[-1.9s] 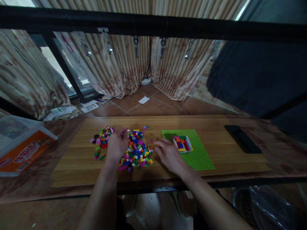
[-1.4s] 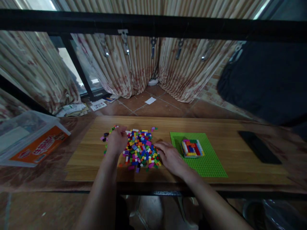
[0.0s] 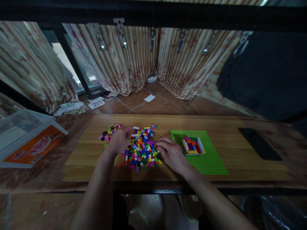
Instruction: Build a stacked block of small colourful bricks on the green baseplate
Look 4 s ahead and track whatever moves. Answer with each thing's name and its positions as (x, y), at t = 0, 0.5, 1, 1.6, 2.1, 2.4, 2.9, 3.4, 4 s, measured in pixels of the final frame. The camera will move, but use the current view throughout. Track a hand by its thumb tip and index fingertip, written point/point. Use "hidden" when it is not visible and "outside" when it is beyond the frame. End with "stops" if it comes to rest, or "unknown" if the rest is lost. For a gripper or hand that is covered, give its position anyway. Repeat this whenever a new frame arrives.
light blue brick: hidden hidden hidden (148, 133) (174, 140) (192, 143) (191, 143) stops
left hand: (130, 134)/(135, 131) (134, 141)/(139, 138) (135, 140)/(138, 140) (147, 135)/(148, 133) (173, 141)/(171, 139) (177, 146)/(178, 141) (187, 153)/(189, 146) (189, 155)/(190, 146) (186, 154)/(188, 145)
right hand: (159, 147)/(154, 147) (159, 148)/(153, 148) (159, 148)/(153, 150) (160, 145)/(156, 138) (172, 143)/(169, 137) (192, 144)/(188, 140) (191, 145)/(189, 139) (191, 141)/(191, 135) (188, 141)/(190, 135)

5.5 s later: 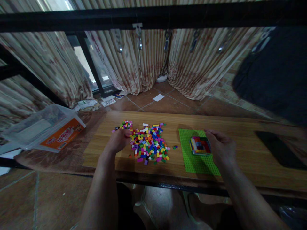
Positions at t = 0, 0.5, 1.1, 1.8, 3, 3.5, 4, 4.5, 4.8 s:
small red brick: hidden hidden (124, 137) (124, 127) (201, 141) (200, 142) stops
left hand: (128, 140)/(131, 137) (123, 140)/(126, 136) (122, 140)/(124, 138) (126, 131)/(125, 130) (203, 145)/(212, 140) (203, 142)/(214, 138) (203, 144)/(213, 139) (205, 143)/(211, 137) (203, 142)/(209, 134)
right hand: (206, 132)/(206, 132) (205, 132)/(204, 132) (204, 133)/(203, 132) (212, 129)/(209, 130) (214, 137)/(208, 139) (209, 147)/(205, 146) (209, 147)/(205, 146) (207, 143)/(204, 143) (207, 144)/(203, 142)

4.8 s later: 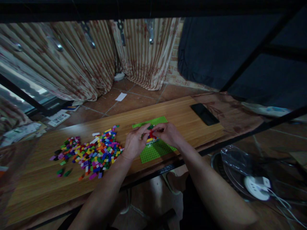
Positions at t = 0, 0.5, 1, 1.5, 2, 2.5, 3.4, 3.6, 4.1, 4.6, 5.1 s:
small dark brick: (129, 147) (129, 147) (129, 147) (129, 147) (129, 147) (129, 147) (129, 147) (130, 146) (130, 145) (130, 144) (155, 136)
left hand: (148, 134)/(151, 125) (147, 135)/(147, 123) (147, 134)/(148, 123) (146, 135)/(148, 122) (137, 138)/(137, 130) (131, 143)/(131, 135) (99, 136)/(96, 130) (104, 138)/(104, 132) (125, 144)/(127, 146) (130, 145)/(129, 141) (125, 141)/(125, 139)
right hand: (153, 134)/(151, 133) (153, 137)/(150, 133) (153, 136)/(149, 136) (152, 134)/(149, 138) (155, 127)/(156, 121) (152, 131)/(155, 124) (130, 147)/(126, 148) (133, 146)/(130, 147) (127, 146)/(124, 148) (131, 144)/(130, 147) (156, 138)/(156, 138)

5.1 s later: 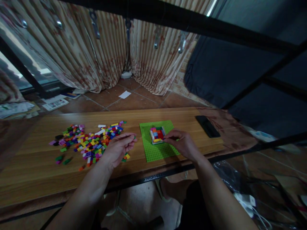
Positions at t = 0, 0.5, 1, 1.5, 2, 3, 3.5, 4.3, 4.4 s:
right hand: (165, 139)/(164, 140) (163, 140)/(162, 141) (162, 138)/(162, 142) (164, 138)/(163, 143) (165, 136)/(162, 141) (159, 138)/(166, 134) (162, 127)/(164, 129) (156, 122)/(152, 127) (158, 120)/(153, 126)

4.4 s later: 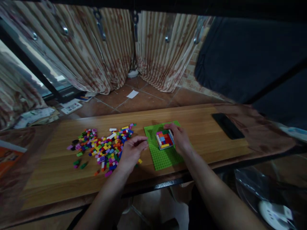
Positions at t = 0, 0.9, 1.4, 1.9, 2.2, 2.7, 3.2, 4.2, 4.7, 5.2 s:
small yellow brick: hidden hidden hidden (149, 135) (153, 137) (170, 125) (163, 142) (164, 139) stops
left hand: (149, 143)/(148, 140) (113, 137)/(115, 133) (118, 133)/(120, 130) (148, 138)/(149, 134) (152, 139)/(152, 137) (148, 138)/(146, 136) (146, 138)/(144, 136) (147, 140)/(146, 139) (147, 140)/(146, 137) (152, 144)/(151, 141)
right hand: (170, 122)/(164, 128) (168, 122)/(165, 127) (169, 121)/(168, 124) (154, 139)/(153, 134) (154, 138)/(152, 139) (172, 125)/(170, 126) (165, 141)/(165, 144) (165, 140)/(166, 140) (172, 125)/(174, 126) (172, 123)/(172, 125)

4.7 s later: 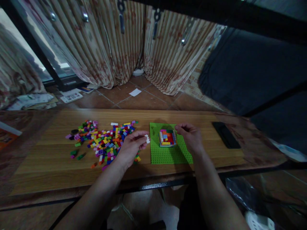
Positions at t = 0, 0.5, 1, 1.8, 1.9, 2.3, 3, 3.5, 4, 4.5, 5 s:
long white brick: (147, 139) (151, 139) (157, 133) (158, 135) (153, 138) (135, 142) (135, 142) (135, 142) (135, 142) hidden hidden
yellow brick: hidden hidden hidden hidden hidden hidden hidden (113, 133) (133, 129) (147, 134) (154, 130)
left hand: (150, 138)/(149, 135) (154, 142)/(152, 140) (157, 135)/(157, 134) (156, 137)/(158, 137) (151, 139)/(154, 140) (130, 135)/(133, 135) (112, 135)/(118, 128) (113, 136)/(117, 133) (133, 131)/(132, 123) (148, 138)/(148, 131) (145, 136)/(144, 132)
right hand: (175, 127)/(177, 128) (175, 124)/(175, 126) (173, 125)/(173, 127) (174, 126)/(173, 127) (173, 126)/(173, 127) (172, 126)/(172, 128) (173, 127)/(172, 129) (172, 127)/(171, 128) (167, 126)/(165, 128) (147, 138)/(147, 139) (155, 132)/(154, 134)

